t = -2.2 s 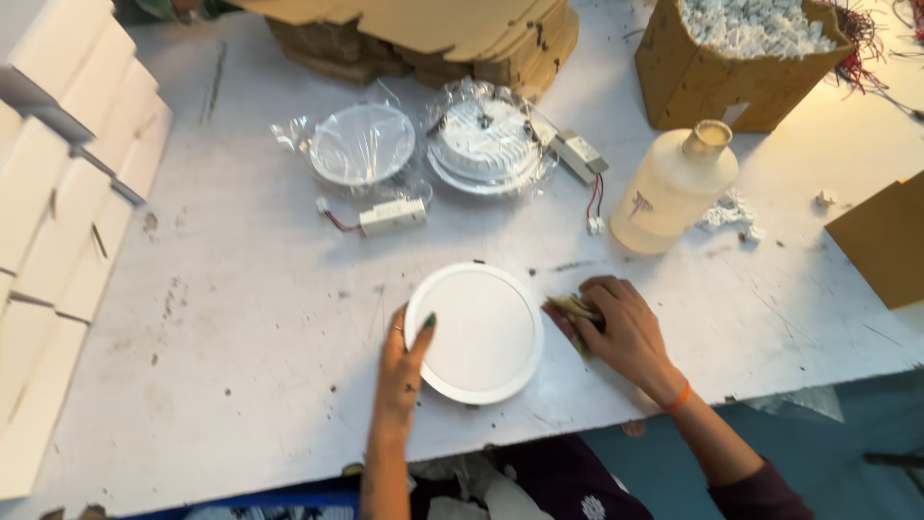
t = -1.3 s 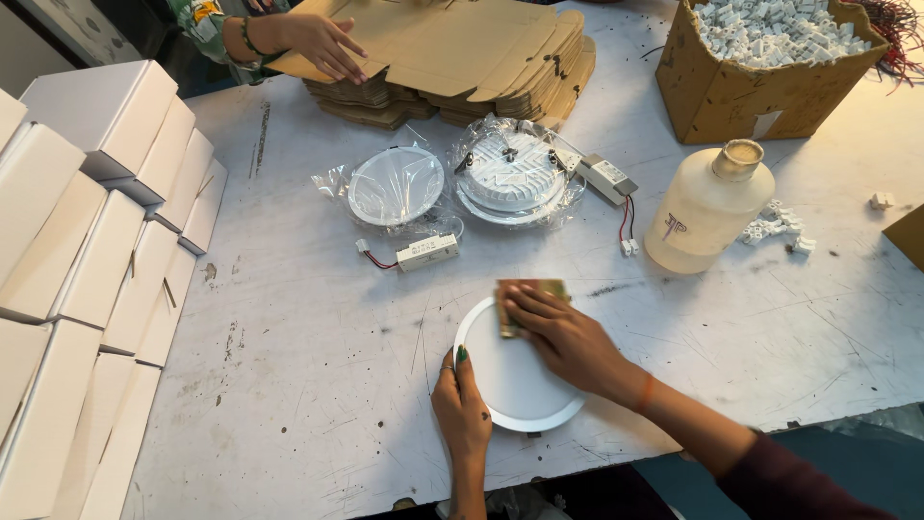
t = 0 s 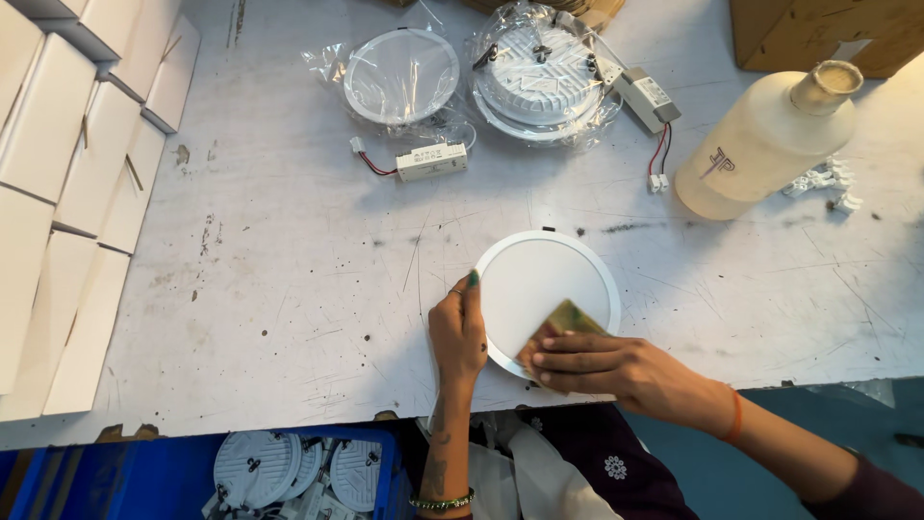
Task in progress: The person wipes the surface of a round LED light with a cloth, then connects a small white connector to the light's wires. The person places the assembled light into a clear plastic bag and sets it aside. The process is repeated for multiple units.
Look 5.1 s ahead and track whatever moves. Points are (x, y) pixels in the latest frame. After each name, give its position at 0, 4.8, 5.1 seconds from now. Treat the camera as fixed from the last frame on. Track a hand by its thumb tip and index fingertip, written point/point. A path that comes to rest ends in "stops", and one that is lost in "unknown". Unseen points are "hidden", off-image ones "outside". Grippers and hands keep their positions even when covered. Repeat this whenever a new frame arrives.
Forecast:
round white LED light: (544, 303) hidden (384, 201)
folded patterned cloth: (560, 338) (650, 279) (722, 238)
right hand: (581, 383)/(537, 385) (644, 314)/(659, 284) (742, 262)/(773, 229)

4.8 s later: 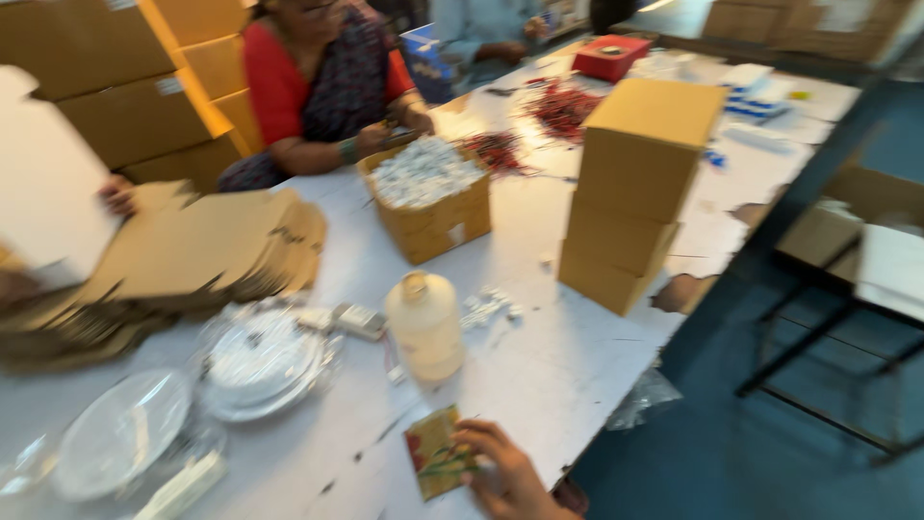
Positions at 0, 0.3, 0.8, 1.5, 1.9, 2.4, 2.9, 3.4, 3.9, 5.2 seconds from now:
folded patterned cloth: (439, 451) (465, 381) stops
small white connector: hidden (515, 311) (514, 321) (446, 444) (373, 443) (370, 447) (367, 452) (364, 456) (370, 456) (367, 464)
right hand: (469, 476)/(459, 442) (502, 379)/(499, 346) (515, 338)/(511, 326) (453, 450)/(443, 448) (373, 449)/(366, 451) (392, 502)/(366, 519) (381, 490)/(367, 490) (368, 449)/(354, 464) (378, 453)/(362, 456) (387, 455)/(361, 455)

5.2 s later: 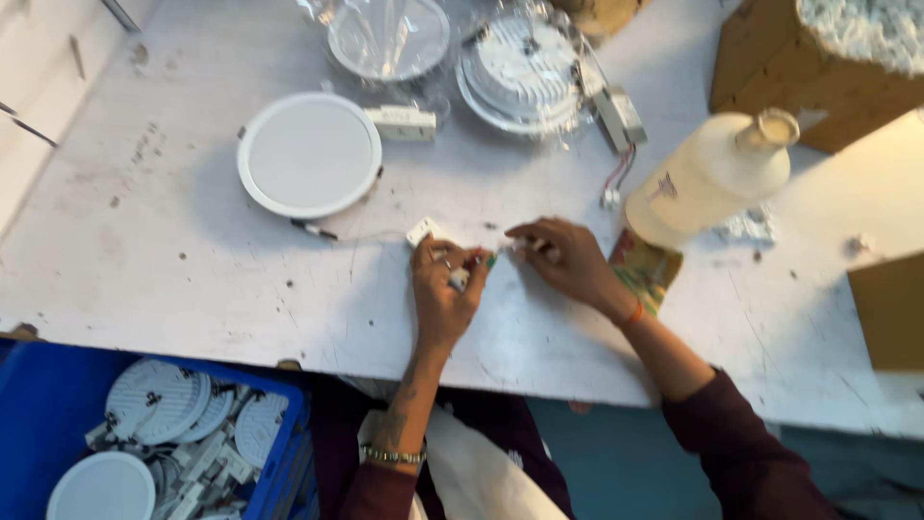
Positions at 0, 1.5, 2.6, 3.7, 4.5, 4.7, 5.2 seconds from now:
small white connector: (511, 246) (523, 244) (523, 244) (519, 264) (522, 270) (521, 272) (520, 264)
left hand: (491, 260)/(485, 253) (495, 261)/(493, 260) (491, 273)/(490, 269) stops
right hand: (526, 254)/(509, 234) (581, 358)/(584, 326) (574, 292)/(565, 278) (511, 279)/(503, 265) (515, 285)/(509, 269) (515, 287)/(509, 272) (527, 282)/(519, 248)

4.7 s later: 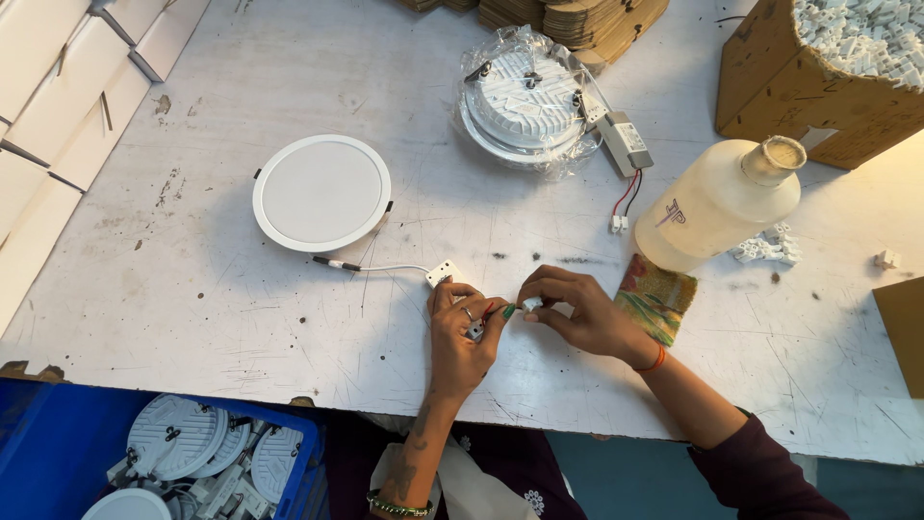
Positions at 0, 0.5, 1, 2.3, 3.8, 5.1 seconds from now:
small white connector: (531, 303) (530, 295) (528, 293) (537, 286) stops
right hand: (526, 319)/(519, 303) (538, 313)/(529, 279) (625, 473)/(606, 453) (628, 354)/(626, 338) (616, 351)/(617, 336) (599, 359)/(602, 342)

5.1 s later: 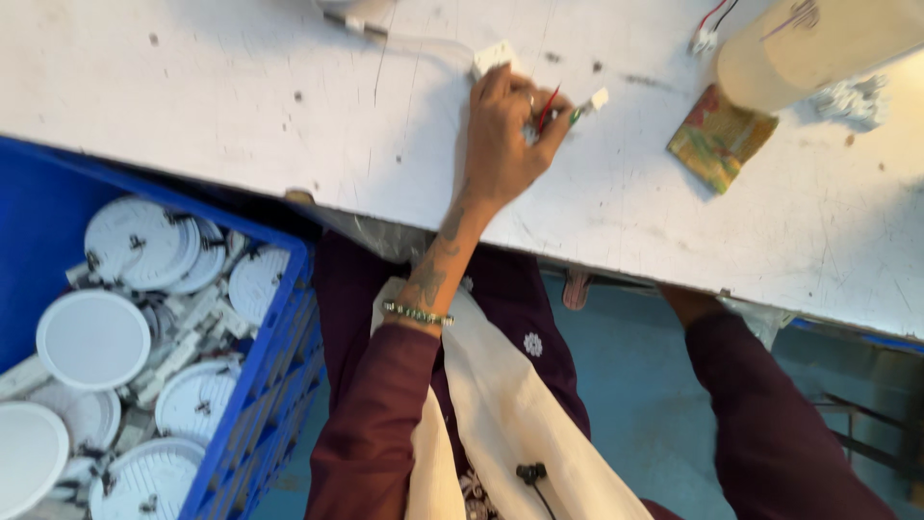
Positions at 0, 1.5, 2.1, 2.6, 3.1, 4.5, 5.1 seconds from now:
white LED driver with wires: (495, 62) (528, 32) (525, 43) (520, 56) (396, 67) (355, 138) (355, 138)
small white connector: (598, 100) (638, 69) (637, 76) (628, 75) (362, 118) (316, 180) (316, 180)
left hand: (566, 116)/(567, 113) (554, 132)/(558, 123) (553, 137)/(557, 132) (567, 155)/(564, 134) (338, 143)/(343, 106) (378, 299)/(380, 295) (382, 308)/(382, 300)
right hand: (610, 217)/(616, 201) (579, 131)/(563, 123) (581, 133)/(567, 131) (589, 117)/(574, 109) (652, 75)/(651, 66) (402, 222)/(402, 194) (406, 231)/(403, 208)

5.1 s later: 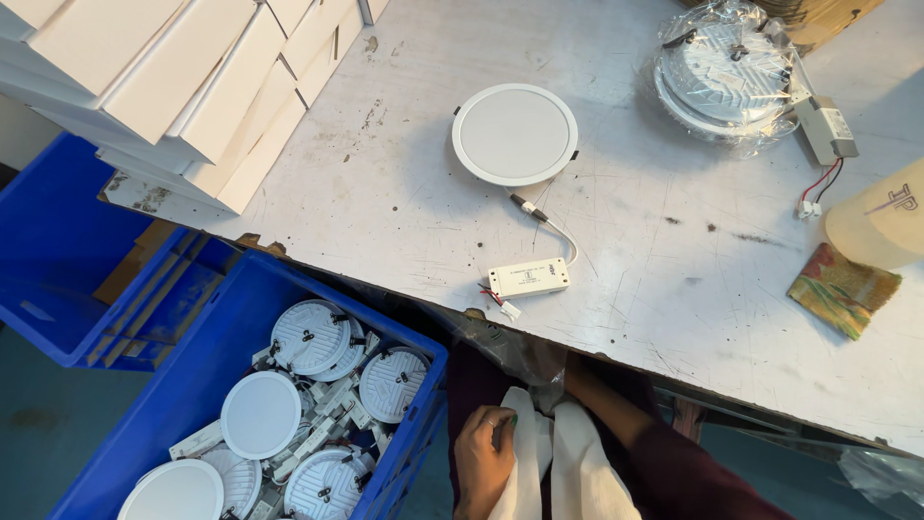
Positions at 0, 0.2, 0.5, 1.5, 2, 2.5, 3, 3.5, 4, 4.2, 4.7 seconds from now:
clear plastic bag: hidden (559, 396) (627, 437) (568, 450) (578, 425) (567, 420) (576, 414) (586, 432) (588, 429) (587, 428) (595, 433)
left hand: (510, 422)/(510, 413) (553, 444)/(539, 383) (594, 444)/(612, 393) (549, 439)/(541, 436) (545, 410)/(547, 407) (529, 393)/(504, 410) (533, 377)/(530, 380) (572, 407)/(551, 399) (565, 401)/(542, 422) (571, 398)/(544, 419) (575, 388)/(558, 410)
right hand: (527, 350)/(525, 329) (589, 423)/(577, 401) (673, 456)/(666, 437) (567, 446)/(550, 394) (590, 396)/(589, 395) (610, 370)/(607, 371) (614, 382)/(622, 373) (599, 401)/(614, 406) (590, 398)/(598, 392) (592, 391)/(607, 397) (602, 380)/(615, 397)

